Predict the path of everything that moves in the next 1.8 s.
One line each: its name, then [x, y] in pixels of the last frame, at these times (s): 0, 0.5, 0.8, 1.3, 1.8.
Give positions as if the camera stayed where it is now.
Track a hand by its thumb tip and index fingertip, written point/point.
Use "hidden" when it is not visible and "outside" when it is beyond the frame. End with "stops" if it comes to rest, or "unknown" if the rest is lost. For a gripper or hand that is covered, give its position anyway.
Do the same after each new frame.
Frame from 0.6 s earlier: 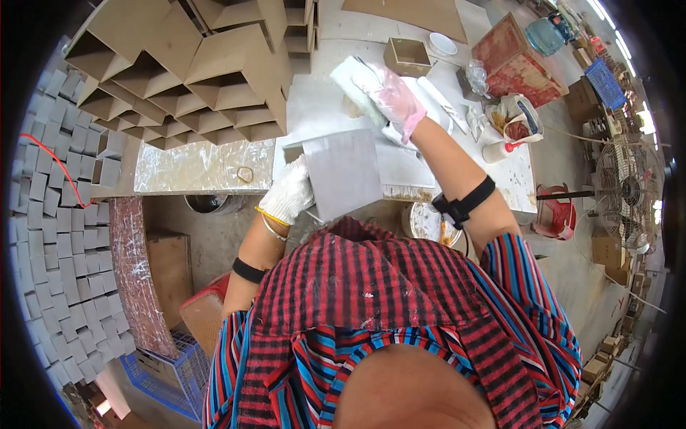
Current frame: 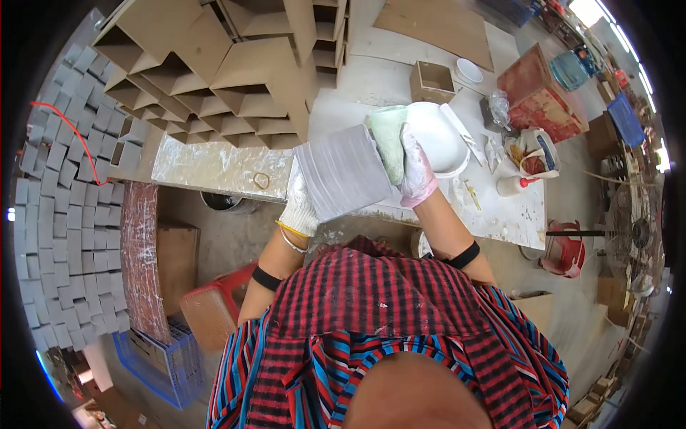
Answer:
gray painted square box: [343, 172] [318, 196] [310, 213] [247, 234] [160, 245]
pale green sponge: [387, 142] [327, 190] [267, 169] [174, 229] [193, 193]
left hand: [303, 152]/[328, 146] [317, 186]/[318, 168] [278, 206]/[291, 190] [217, 229]/[229, 217] [175, 261]/[176, 243]
right hand: [409, 124]/[384, 121] [341, 201]/[318, 172] [268, 183]/[252, 165] [177, 237]/[163, 223] [180, 176]/[184, 189]

